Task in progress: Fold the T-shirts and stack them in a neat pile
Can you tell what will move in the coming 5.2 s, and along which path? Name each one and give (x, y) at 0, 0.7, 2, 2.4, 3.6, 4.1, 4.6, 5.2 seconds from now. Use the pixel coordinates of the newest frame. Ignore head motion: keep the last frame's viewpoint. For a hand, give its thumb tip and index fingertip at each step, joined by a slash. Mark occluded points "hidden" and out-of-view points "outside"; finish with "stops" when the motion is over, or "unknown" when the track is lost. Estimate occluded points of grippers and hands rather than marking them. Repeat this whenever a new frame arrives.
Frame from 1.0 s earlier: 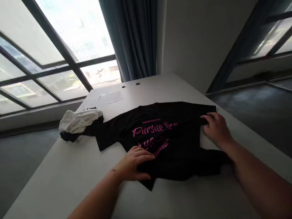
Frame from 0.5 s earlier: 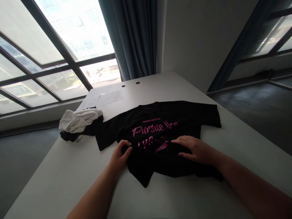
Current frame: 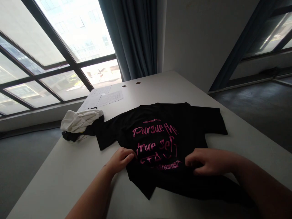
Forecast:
left hand: (136, 154)/(137, 161) (139, 127)/(136, 125) (110, 134)/(108, 129) (103, 134)/(97, 131) (103, 131)/(104, 127) (97, 130)/(96, 124) (91, 130)/(92, 123) (99, 131)/(95, 126)
right hand: (195, 172)/(187, 169) (177, 143)/(170, 134) (198, 112)/(199, 109) (204, 114)/(209, 110) (204, 114)/(208, 110) (204, 114)/(207, 110) (203, 114)/(207, 110) (200, 114)/(202, 110)

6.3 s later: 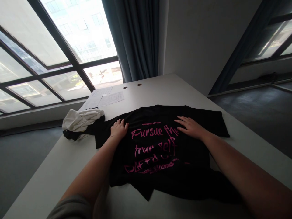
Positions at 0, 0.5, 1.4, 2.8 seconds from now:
left hand: (128, 124)/(124, 120) (131, 117)/(127, 113) (131, 118)/(127, 114) (106, 128)/(100, 125)
right hand: (177, 128)/(173, 121) (177, 128)/(174, 121) (193, 117)/(196, 113) (195, 117)/(199, 112)

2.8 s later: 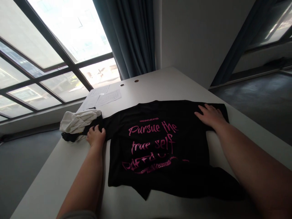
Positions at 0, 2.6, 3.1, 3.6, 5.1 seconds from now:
black T-shirt with pink lettering: (158, 145) (159, 146) (158, 146) (159, 145) (157, 152)
left hand: (104, 128)/(99, 125) (98, 128)/(95, 121) (93, 128)/(99, 129) unknown

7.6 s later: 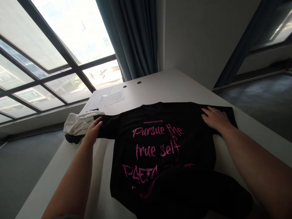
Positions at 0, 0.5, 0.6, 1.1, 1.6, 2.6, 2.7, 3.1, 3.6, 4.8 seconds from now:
black T-shirt with pink lettering: (162, 151) (160, 152) (161, 152) (161, 152) (159, 150) (157, 147) stops
left hand: (102, 121)/(102, 117) (130, 117)/(129, 112) (131, 121)/(128, 116) (134, 118)/(129, 114) (131, 114)/(126, 111) (129, 137)/(129, 128) (129, 136)/(129, 128) (129, 136)/(129, 127) (129, 135)/(130, 127) (139, 150)/(144, 139)
right hand: (202, 113)/(202, 109) (202, 113)/(202, 109) (202, 113)/(202, 109) (202, 113)/(202, 109) (214, 110)/(219, 108) (217, 113)/(225, 114) (218, 114)/(225, 117) (215, 112)/(218, 107) (189, 113)/(185, 107) (172, 146)/(164, 135)

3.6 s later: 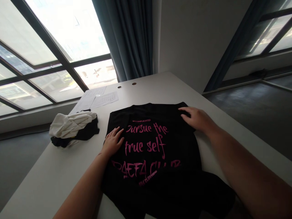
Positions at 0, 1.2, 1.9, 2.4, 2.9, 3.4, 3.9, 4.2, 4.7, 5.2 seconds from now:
black T-shirt with pink lettering: (150, 150) (150, 150) (149, 152) (148, 153) (147, 153) (143, 155) (148, 161) (148, 162) (147, 179) (148, 164)
left hand: (123, 138)/(123, 129) (133, 154)/(138, 142) (125, 171)/(133, 157) (121, 163)/(126, 157) (121, 165)/(127, 155) (129, 214)/(135, 189) (119, 205)/(123, 200) (120, 212)/(126, 209) (102, 204)/(100, 209) (113, 132)/(113, 127)
right hand: (182, 116)/(178, 110) (166, 148)/(158, 138) (175, 169)/(164, 157) (131, 117)/(128, 113) (131, 112)/(130, 109) (154, 166)/(145, 158) outside outside/(201, 212) outside unknown

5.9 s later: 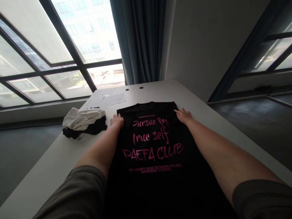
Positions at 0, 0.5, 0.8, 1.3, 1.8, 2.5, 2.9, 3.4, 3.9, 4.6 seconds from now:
black T-shirt with pink lettering: (153, 152) (150, 144) (151, 142) (151, 141) (151, 143) (150, 148) (151, 146) (154, 144) (151, 143) (153, 142)
left hand: (122, 117)/(119, 114) (123, 111)/(120, 110) (126, 112)/(122, 110) (119, 153)/(121, 143) (111, 186)/(111, 168) (121, 182)/(123, 169) (134, 180)/(138, 164) (133, 136)/(131, 128) (127, 134)/(126, 127) (119, 126)/(119, 120)
right hand: (177, 113)/(174, 110) (173, 108)/(171, 105) (175, 111)/(173, 108) (188, 137)/(184, 130) (212, 175)/(209, 162) (200, 173)/(195, 158) (179, 178)/(173, 163) (141, 139)/(142, 129) (139, 123)/(140, 117) (138, 125)/(139, 118)

